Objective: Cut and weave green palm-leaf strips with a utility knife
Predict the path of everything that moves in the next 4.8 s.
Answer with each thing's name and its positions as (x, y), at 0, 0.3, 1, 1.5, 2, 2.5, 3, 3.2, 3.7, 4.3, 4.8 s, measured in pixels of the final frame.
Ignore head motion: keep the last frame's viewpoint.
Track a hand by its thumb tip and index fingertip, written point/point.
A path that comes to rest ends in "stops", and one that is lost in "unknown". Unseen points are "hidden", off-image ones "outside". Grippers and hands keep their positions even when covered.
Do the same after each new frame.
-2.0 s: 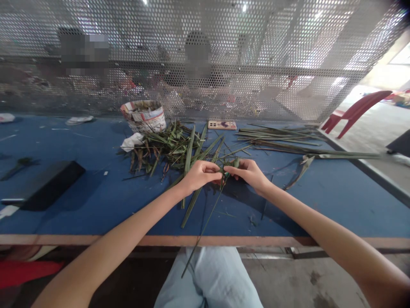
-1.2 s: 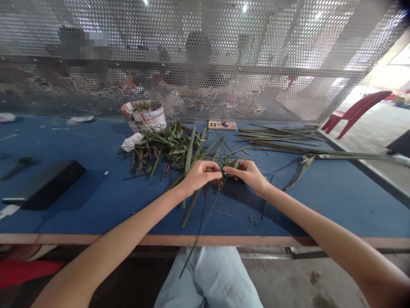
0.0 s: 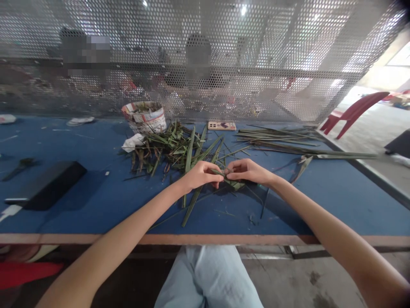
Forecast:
woven green palm-leaf piece: (225, 176) (227, 175) (222, 166) (218, 170) (210, 160) (210, 159) (210, 160) (210, 160) (212, 163) stops
teal and black utility knife: hidden (240, 176) (240, 176) (240, 176) (240, 176) (238, 167) (240, 162) (238, 166) (236, 168) (233, 170) (232, 170)
left hand: (225, 179)/(224, 180) (228, 177)/(225, 178) (209, 147)/(207, 162) (223, 175)/(221, 176) (215, 164)/(213, 165) (213, 163)/(213, 165) (213, 163)/(213, 165) (213, 162)/(213, 164) (217, 166)/(215, 169) stops
right hand: (228, 178)/(229, 178) (230, 177)/(231, 177) (229, 161)/(231, 166) (221, 171)/(225, 173) (232, 159)/(227, 170) (229, 167)/(235, 165) (232, 163)/(231, 152) (230, 168)/(228, 159) (229, 170)/(227, 160) (225, 169)/(227, 160) (223, 170)/(225, 160)

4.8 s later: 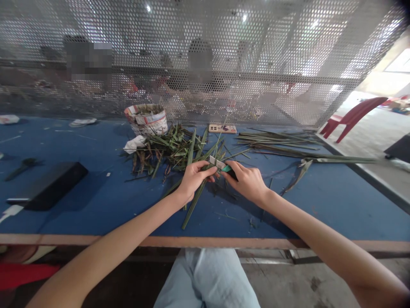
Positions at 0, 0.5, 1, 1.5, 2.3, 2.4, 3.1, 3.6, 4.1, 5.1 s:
woven green palm-leaf piece: (213, 167) (213, 167) (212, 166) (210, 164) (210, 164) (210, 164) (216, 167) (221, 170) (221, 167) (218, 178)
teal and black utility knife: (233, 173) (232, 174) (234, 173) (234, 173) (234, 173) (233, 173) (245, 172) (246, 171) (244, 175) (246, 176)
left hand: (220, 168)/(218, 170) (221, 168)/(219, 170) (219, 167)/(217, 170) (218, 167)/(216, 169) (216, 165)/(215, 168) (217, 166)/(216, 168) (221, 169)/(218, 170) (223, 173)/(218, 179) (215, 166)/(217, 164) (206, 157)/(216, 166)
right hand: (224, 172)/(226, 163) (223, 174)/(226, 166) (225, 172)/(227, 162) (226, 172)/(228, 162) (225, 173)/(227, 164) (224, 173)/(226, 165) (229, 163)/(228, 165) (233, 159)/(229, 166) (232, 159)/(229, 170) (230, 180)/(234, 184)

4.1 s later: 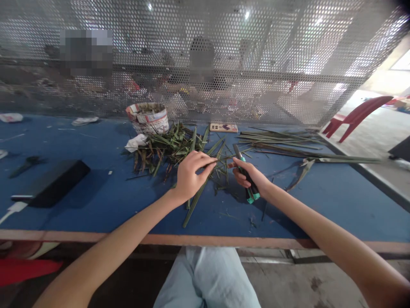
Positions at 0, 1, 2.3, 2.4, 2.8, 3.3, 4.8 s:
woven green palm-leaf piece: (222, 166) (219, 177) (207, 163) (209, 166) (220, 175) (222, 172) (223, 178)
teal and black utility knife: (245, 174) (247, 175) (243, 199) (240, 184) (240, 173) (243, 176) (244, 190)
left hand: (215, 165)/(218, 163) (207, 156)/(217, 165) (204, 157)/(206, 155) (208, 158)/(206, 157) (219, 169)/(215, 167) (222, 172)/(218, 176) (227, 177)/(225, 177)
right hand: (233, 158)/(230, 169) (230, 179)/(235, 183) (228, 195)/(229, 192) (226, 188)/(224, 181) (223, 177)/(225, 176) (229, 175)/(226, 172) (232, 185)/(226, 184)

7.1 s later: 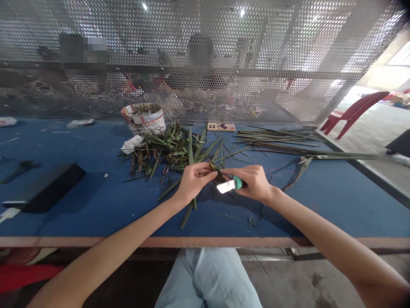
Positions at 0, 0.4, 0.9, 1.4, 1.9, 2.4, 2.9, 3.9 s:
teal and black utility knife: (240, 182) (241, 171) stops
right hand: (230, 181)/(221, 173) (223, 174)/(223, 173) (222, 175)/(223, 175) (224, 172)/(224, 173) stops

